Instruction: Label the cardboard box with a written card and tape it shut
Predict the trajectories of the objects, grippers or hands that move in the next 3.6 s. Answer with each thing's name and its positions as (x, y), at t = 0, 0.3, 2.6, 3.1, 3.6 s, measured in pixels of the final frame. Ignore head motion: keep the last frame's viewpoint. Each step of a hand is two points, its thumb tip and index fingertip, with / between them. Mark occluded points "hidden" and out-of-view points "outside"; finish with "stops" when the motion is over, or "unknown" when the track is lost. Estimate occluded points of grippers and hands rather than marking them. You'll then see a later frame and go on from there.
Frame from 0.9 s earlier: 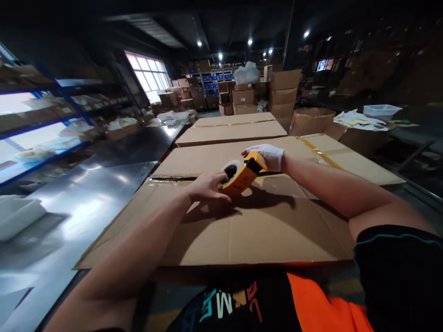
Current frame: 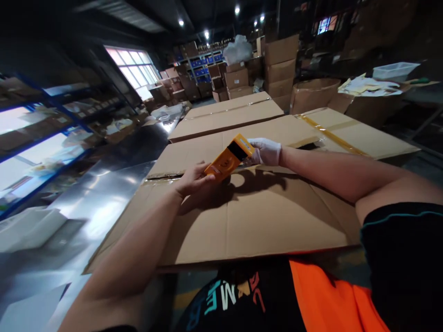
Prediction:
yellow tape dispenser: (230, 159) (228, 161) (249, 157) (256, 158) (258, 147)
left hand: (217, 176)/(218, 174) (214, 177)/(214, 178) (239, 146)/(225, 160) (250, 145)/(233, 158) (248, 144)/(240, 159)

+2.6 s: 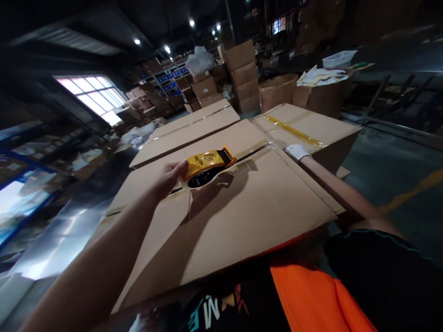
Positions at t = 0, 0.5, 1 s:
yellow tape dispenser: (209, 167) (214, 166) (216, 155)
left hand: (192, 159)/(187, 174) (201, 156)/(194, 171) (206, 154)/(204, 169)

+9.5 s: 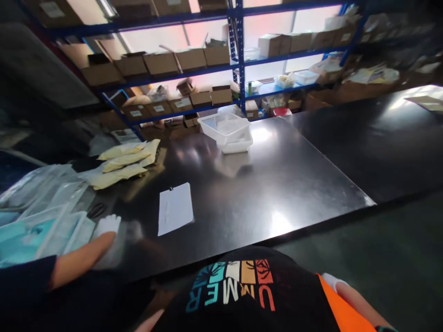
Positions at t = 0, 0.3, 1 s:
yellow tape dispenser: hidden (191, 247) (217, 227)

